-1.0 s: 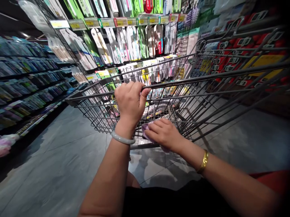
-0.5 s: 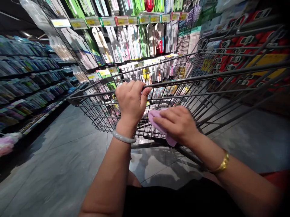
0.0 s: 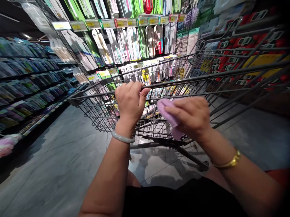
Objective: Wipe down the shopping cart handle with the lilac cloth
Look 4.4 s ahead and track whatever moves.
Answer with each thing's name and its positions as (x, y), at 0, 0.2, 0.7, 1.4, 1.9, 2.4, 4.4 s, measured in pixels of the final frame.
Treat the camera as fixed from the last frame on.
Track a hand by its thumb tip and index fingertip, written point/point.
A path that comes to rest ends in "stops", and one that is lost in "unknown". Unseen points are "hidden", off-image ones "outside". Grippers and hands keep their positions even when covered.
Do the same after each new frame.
lilac cloth: (169, 115) (183, 107) (211, 95) (179, 107) (182, 106) (182, 106) (197, 84)
left hand: (150, 89)/(144, 91) (149, 89)/(143, 92) (149, 89)/(143, 92) (150, 89)/(144, 92) (150, 89)/(144, 91) (150, 88)/(143, 91) (157, 88)/(151, 92)
right hand: (171, 114)/(166, 109) (182, 106)/(180, 99) (198, 96)/(205, 83) (179, 107)/(179, 100) (182, 105)/(183, 96) (181, 104)/(181, 97) (198, 68)/(200, 62)

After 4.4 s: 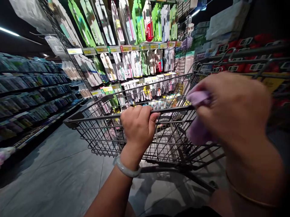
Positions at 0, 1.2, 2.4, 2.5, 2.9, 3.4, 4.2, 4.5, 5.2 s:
lilac cloth: (198, 112) (212, 107) (193, 112) (167, 118) (184, 112) (179, 115) (154, 115) (172, 121) (168, 122)
left hand: (158, 113)/(152, 115) (160, 112)/(153, 113) (160, 112)/(154, 113) (157, 112)/(154, 110) (149, 114)/(155, 104) (130, 107)/(126, 122) (141, 111)/(136, 124) (143, 113)/(139, 126) (144, 112)/(140, 125)
right hand: (199, 97)/(199, 91) (214, 97)/(221, 82) (187, 107)/(192, 97) (162, 116)/(165, 107) (177, 99)/(182, 92) (173, 101)/(177, 97) (148, 114)/(153, 108) (165, 104)/(171, 100) (162, 111)/(166, 103)

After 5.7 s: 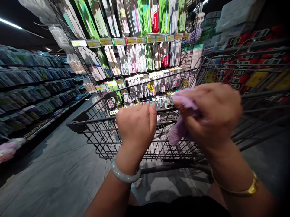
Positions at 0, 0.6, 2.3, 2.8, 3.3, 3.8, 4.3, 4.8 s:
lilac cloth: (183, 115) (168, 111) hidden (181, 97) (179, 103) (177, 103) (181, 103) (193, 102)
left hand: (155, 105)/(149, 119) (155, 105)/(149, 118) (152, 103)/(146, 117) (149, 101)/(144, 114) (147, 101)/(143, 113) (159, 104)/(159, 103) (166, 105)/(159, 107) (164, 102)/(155, 112)
right hand: (177, 105)/(181, 97) (165, 115)/(165, 107) unknown

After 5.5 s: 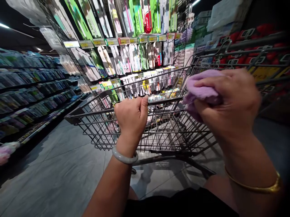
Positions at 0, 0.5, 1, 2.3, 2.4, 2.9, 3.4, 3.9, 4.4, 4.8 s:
lilac cloth: (200, 92) (208, 93) (178, 115) (176, 111) (188, 105) (183, 107) (189, 105) (201, 102) (214, 98) (213, 99)
left hand: (147, 97)/(141, 112) (146, 100)/(139, 116) (137, 98)/(132, 117) (166, 102)/(163, 102) (166, 102)/(163, 102) (165, 98)/(163, 99) (159, 98)/(158, 98) stops
right hand: (194, 98)/(197, 83) (195, 103)/(202, 88) (177, 120)/(176, 116) (177, 116)/(174, 114) (185, 111)/(185, 107) (184, 113)/(181, 109) (183, 112)/(184, 108) (191, 110)/(194, 104) (197, 107)/(203, 99) (200, 106)/(206, 99)

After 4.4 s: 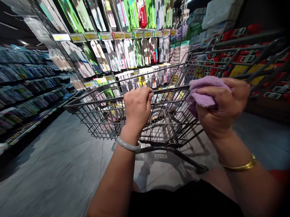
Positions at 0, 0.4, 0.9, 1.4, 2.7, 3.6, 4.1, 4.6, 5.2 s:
lilac cloth: (204, 92) (203, 93) (206, 93) (190, 99) (159, 118) (158, 117) (157, 118) (160, 115) (153, 124)
right hand: (189, 101)/(194, 93) (192, 100)/(197, 93) (192, 101)/(199, 93) (183, 106)/(186, 99) (161, 122)/(158, 118) (159, 121)/(157, 119) (158, 122)/(156, 120) (158, 120)/(157, 116) (153, 127)/(152, 125)

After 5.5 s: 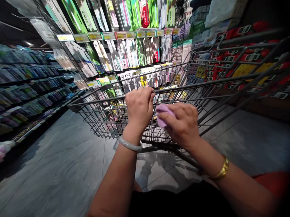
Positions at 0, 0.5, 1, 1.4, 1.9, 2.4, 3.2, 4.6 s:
lilac cloth: (163, 114) (169, 111) (168, 112) (170, 111) (170, 111) (166, 114) (171, 111) (175, 107)
right hand: (162, 119)/(160, 115) (166, 117)/(163, 112) (165, 118)/(163, 113) (167, 117)/(165, 111) (167, 117)/(165, 111) (165, 118)/(162, 113) (170, 116)/(167, 110) (176, 111)/(175, 105)

